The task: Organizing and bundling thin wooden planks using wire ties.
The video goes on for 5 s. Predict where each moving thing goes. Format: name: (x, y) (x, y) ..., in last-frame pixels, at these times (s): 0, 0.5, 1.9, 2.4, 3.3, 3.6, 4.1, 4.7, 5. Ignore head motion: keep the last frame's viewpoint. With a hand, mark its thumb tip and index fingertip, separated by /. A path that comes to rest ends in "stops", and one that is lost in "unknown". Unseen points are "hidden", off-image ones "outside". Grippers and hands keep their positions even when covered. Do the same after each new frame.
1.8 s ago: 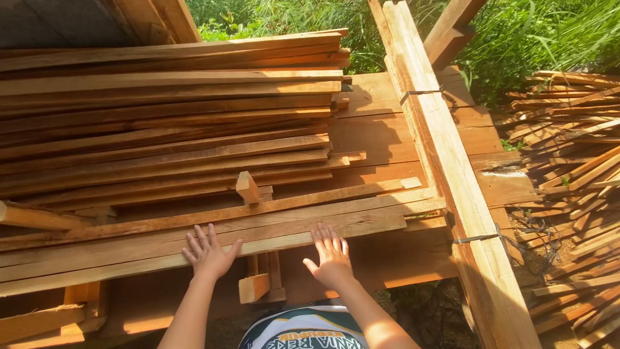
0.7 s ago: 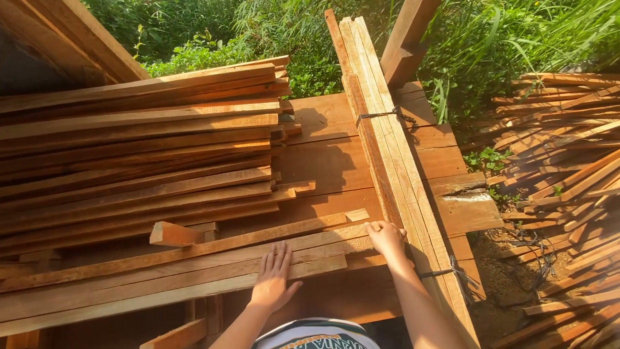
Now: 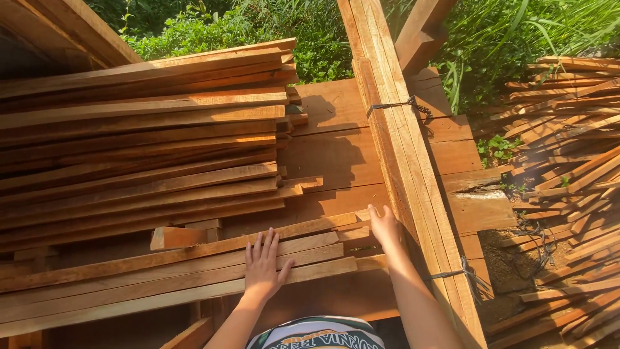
bunch of thin wooden planks: (186, 271) (195, 275) (186, 272) (202, 268) (197, 269) (197, 271) (200, 270) (202, 271) (197, 271)
left hand: (293, 261)/(275, 234) (285, 240)/(271, 229) (307, 224)/(289, 233) (300, 238)/(293, 224) (284, 240)/(275, 228) (284, 241)/(276, 229) (302, 235)/(294, 223) (285, 240)/(277, 227) (285, 241)/(276, 228)
right hand: (370, 206)/(385, 208) (334, 216)/(350, 219) (315, 219)/(323, 226) (353, 215)/(366, 215) (341, 219)/(340, 218) (333, 224)/(333, 221) (349, 221)/(351, 213) (336, 225)/(348, 215) (349, 219)/(350, 214)

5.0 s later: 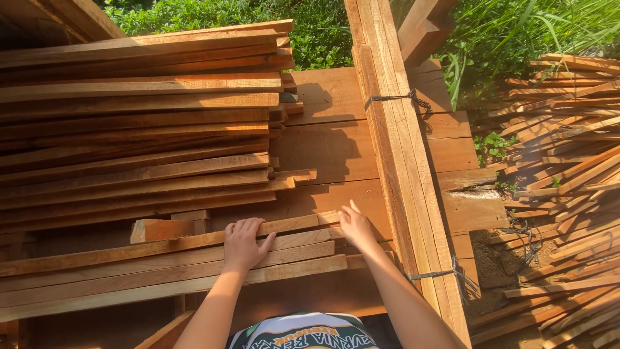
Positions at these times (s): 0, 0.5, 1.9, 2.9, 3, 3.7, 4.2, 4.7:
left hand: (273, 235)/(264, 222) (273, 235)/(264, 221) (268, 237)/(260, 223) (284, 234)/(276, 220) stops
right hand: (339, 215)/(342, 209) (349, 209)/(347, 214) (323, 233)/(325, 227) (365, 204)/(357, 211) (356, 202)/(343, 213) (346, 209)/(336, 215) (350, 213)/(352, 217) (323, 248)/(335, 247)

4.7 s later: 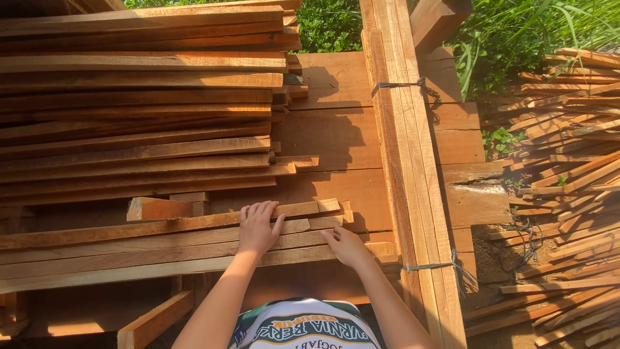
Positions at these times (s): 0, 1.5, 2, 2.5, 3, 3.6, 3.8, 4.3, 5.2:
bunch of thin wooden planks: (176, 246) (172, 248) (174, 249) (184, 246) (188, 243) (180, 247) (185, 248) (179, 251) (186, 246)
left hand: (284, 216)/(278, 204) (287, 267)/(279, 236) (312, 264)/(306, 233) (319, 262)/(316, 230) (316, 263)/(316, 229) (313, 264)/(313, 231) (310, 268)/(312, 233) (307, 261)/(302, 228) (282, 266)/(276, 232)
right hand: (321, 234)/(333, 234) (327, 240)/(334, 241) (352, 235)/(352, 235) (362, 194)/(350, 202) (350, 192)/(348, 198) (344, 198)/(345, 201) (395, 216)/(397, 214) (356, 253)/(342, 248) (352, 252)/(356, 243)

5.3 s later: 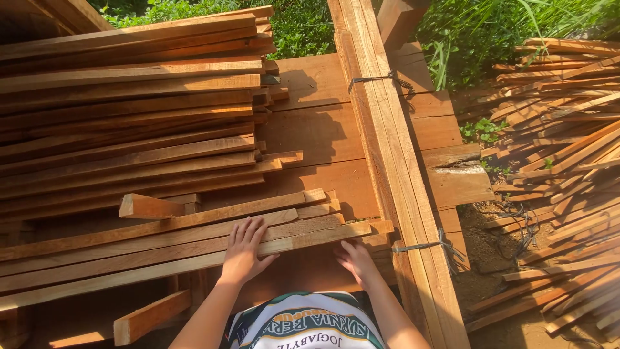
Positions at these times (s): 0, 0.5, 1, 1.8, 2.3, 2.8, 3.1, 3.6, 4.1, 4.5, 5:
bunch of thin wooden planks: (178, 243) (175, 247) (178, 245) (167, 246) (169, 247) (168, 247) (166, 247) (164, 247) (170, 244) stops
left hand: (275, 259)/(267, 225) (277, 260)/(266, 229) (265, 258)/(256, 227) (256, 262)/(242, 229) (259, 261)/(245, 230) stops
right hand: (341, 241)/(346, 240) (351, 201)/(355, 199) (376, 228)/(383, 227) (344, 235)/(347, 224) (336, 236)/(341, 229) (338, 235)/(337, 231) (338, 233)/(338, 230) (365, 206)/(351, 208) (347, 192)/(341, 199) (377, 193)/(345, 196) (341, 185)/(329, 186)

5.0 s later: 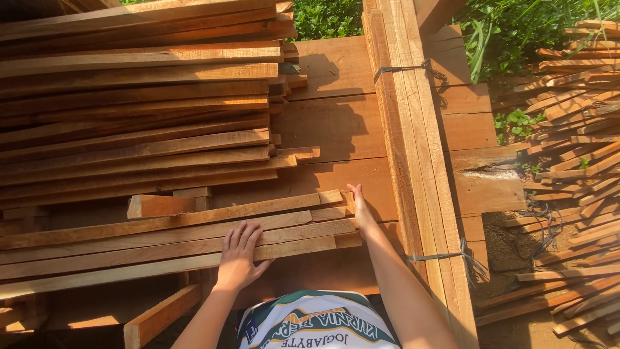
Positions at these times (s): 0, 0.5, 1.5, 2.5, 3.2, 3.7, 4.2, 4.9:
bunch of thin wooden planks: (179, 241) (181, 240) (183, 241) (183, 241) (186, 243) (185, 242) (181, 242) (194, 241)
right hand: (359, 187)/(346, 184) (367, 197)/(360, 195) (362, 220)/(360, 213) (343, 213)/(349, 221) (353, 233)/(355, 219) (349, 231)/(356, 231) (322, 242)/(327, 236) (358, 230)/(363, 214)

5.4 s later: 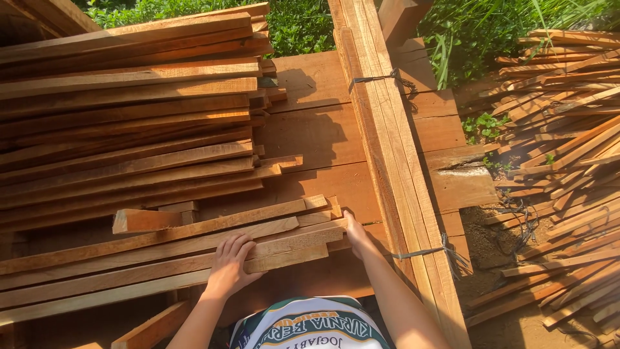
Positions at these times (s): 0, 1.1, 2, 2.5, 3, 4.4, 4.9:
left hand: (262, 270)/(253, 243) (264, 270)/(256, 240) (270, 269)/(254, 238) (277, 227)/(266, 205) (286, 233)/(274, 209) (303, 263)/(303, 229) (304, 261)/(302, 228)
right hand: (347, 213)/(342, 214) (329, 215)/(331, 206) (327, 212)/(332, 207) (325, 205)/(324, 193) (331, 219)/(331, 212) (346, 218)/(346, 210) (353, 191)/(343, 196)

